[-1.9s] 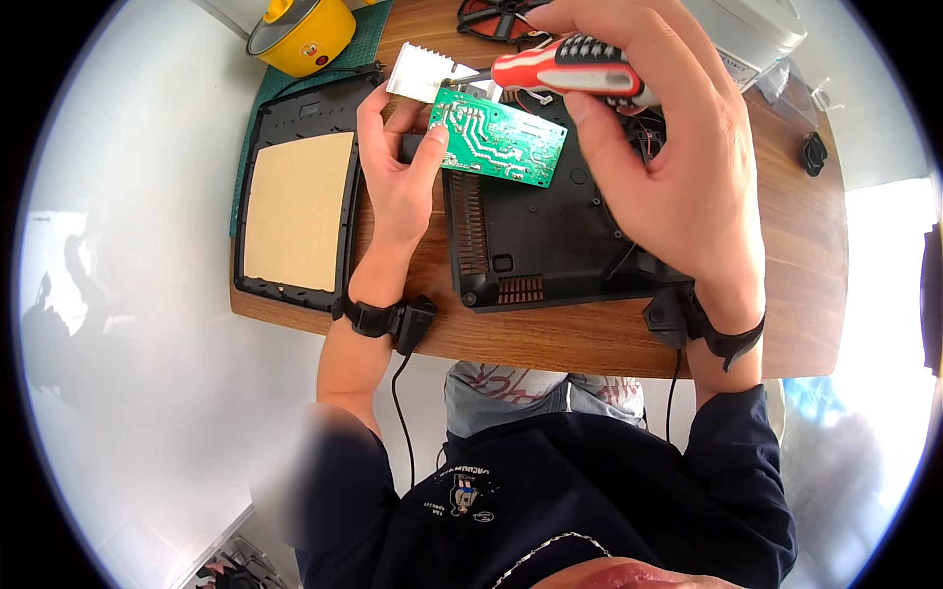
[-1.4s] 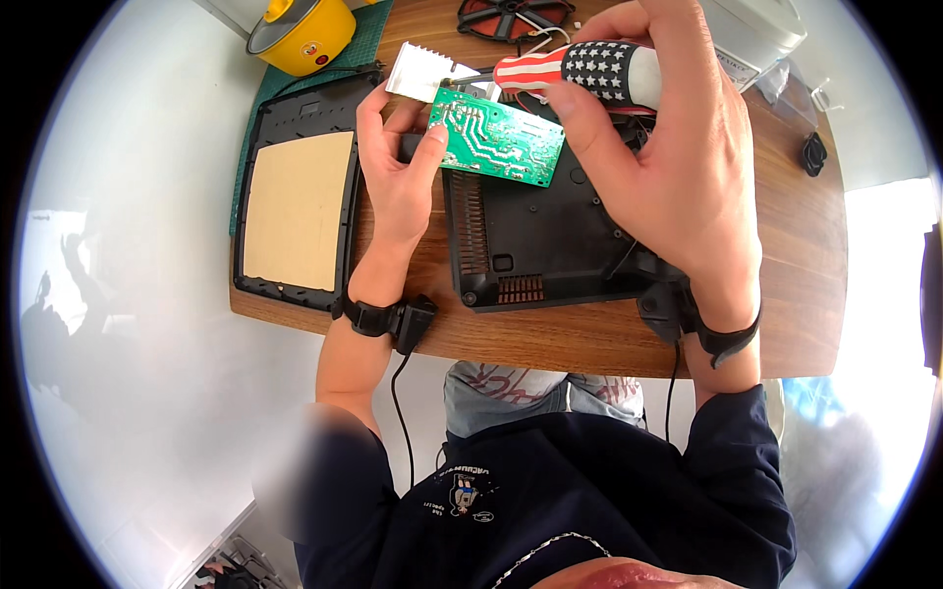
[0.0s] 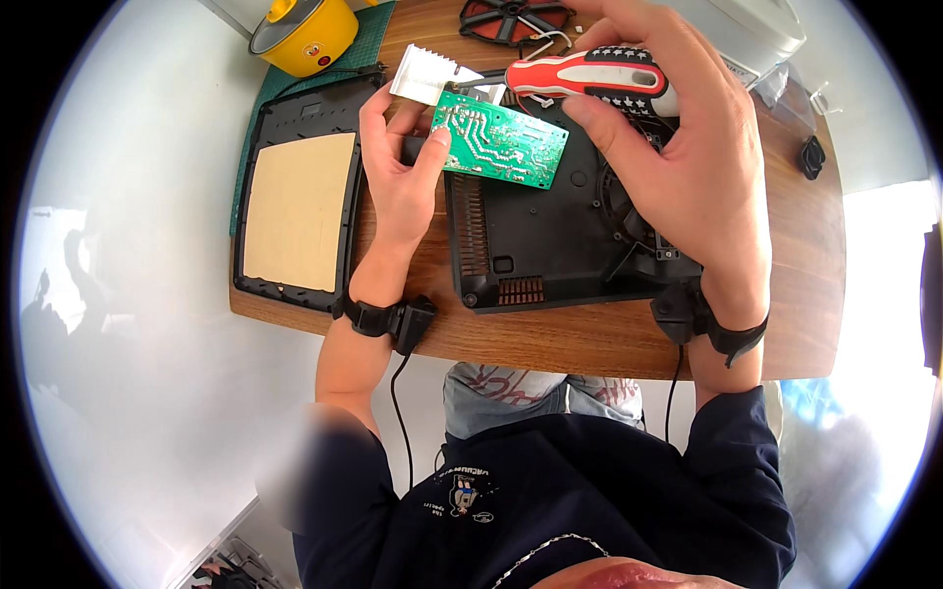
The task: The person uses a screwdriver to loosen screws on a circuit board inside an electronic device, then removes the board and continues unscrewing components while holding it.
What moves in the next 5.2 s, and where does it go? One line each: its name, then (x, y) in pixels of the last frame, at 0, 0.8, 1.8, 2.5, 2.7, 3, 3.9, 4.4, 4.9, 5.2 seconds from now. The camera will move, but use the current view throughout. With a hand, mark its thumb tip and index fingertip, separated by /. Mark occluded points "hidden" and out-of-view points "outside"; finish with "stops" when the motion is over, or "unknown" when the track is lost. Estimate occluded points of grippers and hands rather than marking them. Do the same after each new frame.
stars-and-stripes screwdriver: (563, 75) (555, 83) (558, 73) (545, 87) (558, 80) (554, 72) (551, 76) (554, 76) (557, 81) (535, 82)
right hand: (589, 86)/outside (587, 100)/(573, 11) (594, 81)/outside (586, 121)/(572, 24) (599, 89)/outside (579, 77)/outside (582, 101)/(568, 5) (587, 92)/(586, 6) (603, 97)/outside (551, 90)/outside

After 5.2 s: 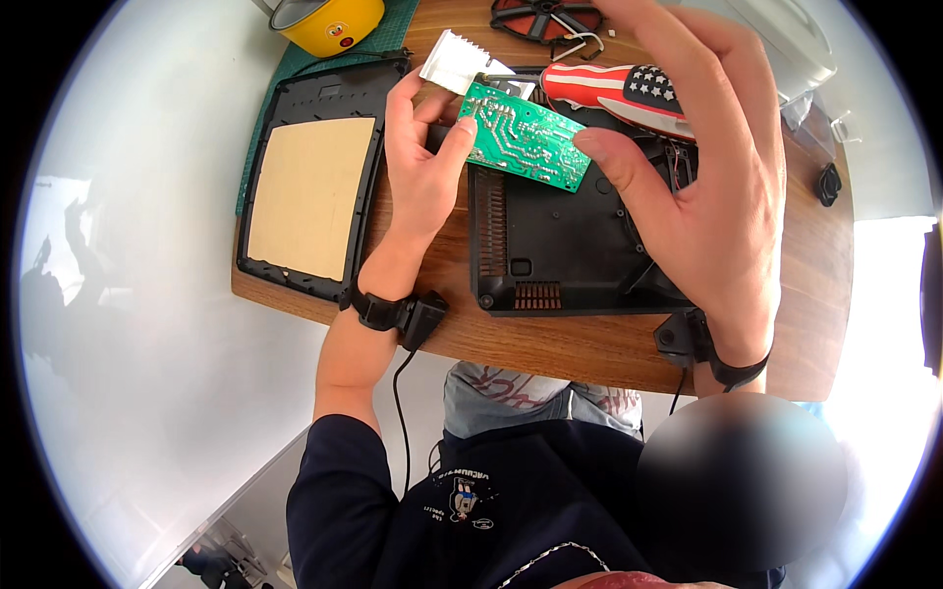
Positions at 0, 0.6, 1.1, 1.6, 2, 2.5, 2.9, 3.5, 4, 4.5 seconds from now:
stars-and-stripes screwdriver: (594, 87) (604, 86) (621, 77) (745, 4) (575, 46) (531, 48) (526, 59) (532, 74) (587, 91) (604, 99)
silver finned heat sink: (464, 65) (466, 64) (465, 66) (469, 64) (474, 64) (484, 62) (480, 67) (471, 61) (465, 66) (490, 60)
left hand: (472, 121)/(439, 69) (472, 121)/(437, 70) (477, 123)/(439, 64) (480, 122)/(444, 64) (492, 121)/(458, 62) (503, 123)/(465, 58) (505, 122)/(463, 56) (502, 115)/(458, 60) (488, 106)/(459, 67) (472, 100)/(444, 63)
right hand: (606, 97)/outside (630, 102)/(617, 20) (658, 98)/(647, 37) (789, 63)/(722, 21) (558, 66)/(574, 68) (519, 75)/(548, 75) (525, 78)/(543, 71) (523, 93)/(531, 73) (545, 118)/(558, 117) (558, 123)/(566, 125)

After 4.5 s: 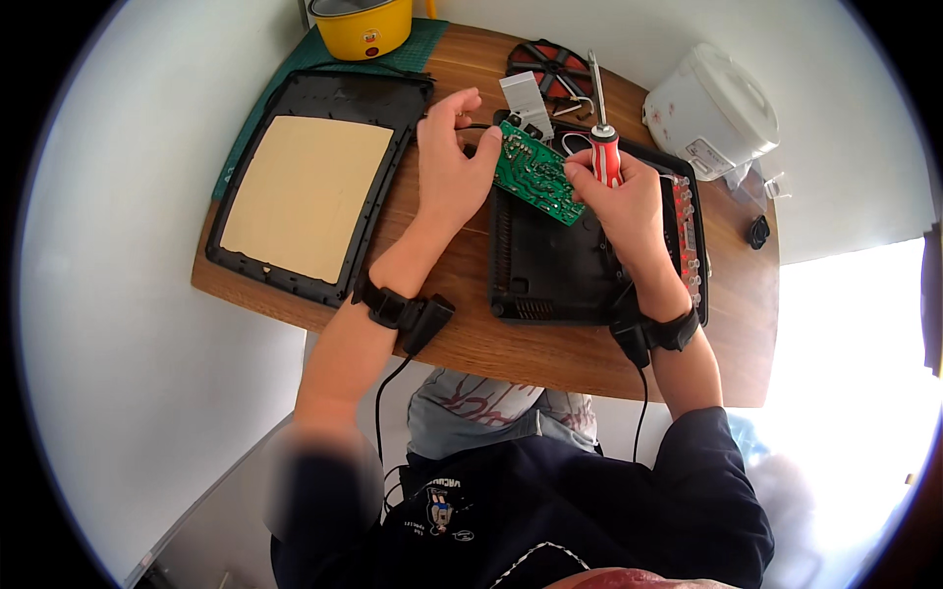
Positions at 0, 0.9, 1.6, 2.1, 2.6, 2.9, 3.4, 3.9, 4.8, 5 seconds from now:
stars-and-stripes screwdriver: (606, 153) (616, 139) (586, 159) (607, 154) (678, 131) (673, 140) (643, 174) (648, 156) (605, 38) (568, 32)
green circuit board: (539, 174) (531, 173) (531, 173) (535, 171) (600, 110) (605, 118) (572, 171) (570, 153) (529, 41) (501, 43)
silver finned heat sink: (526, 103) (526, 103) (526, 103) (526, 103) (526, 103) (526, 112) (502, 65) (339, 153) stops
left hand: (494, 134)/(479, 97) (414, 96)/(411, 94) (435, 147)/(434, 143) (455, 115)/(454, 111) (476, 108)/(472, 99) (504, 92)/(492, 78) (471, 51)/(465, 48) (329, 122)/(328, 125) (393, 62)/(375, 39) (441, 35)/(419, 2)
right hand: (569, 166)/(570, 169) (574, 152)/(574, 154) (574, 177)/(587, 166) (579, 174)/(588, 169) (638, 134)/(639, 134) (636, 146)/(635, 144) (606, 188)/(612, 185) (609, 169)/(613, 164) (569, 55)/(573, 56) (534, 49)/(542, 50)

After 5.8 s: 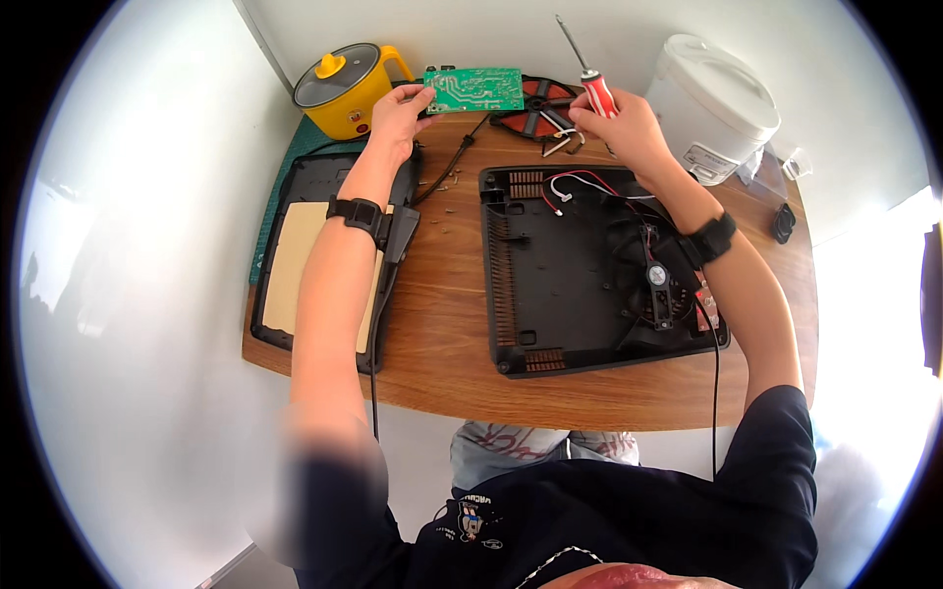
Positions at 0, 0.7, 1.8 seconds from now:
stars-and-stripes screwdriver: (598, 93) (750, 204) (716, 185)
green circuit board: (474, 90) (472, 99) (570, 128)
left hand: (431, 90)/(429, 87) (437, 108)/(425, 114) (614, 366)/(646, 312)
right hand: (575, 115)/(579, 115) (719, 206)/(714, 202) (717, 209)/(728, 174)

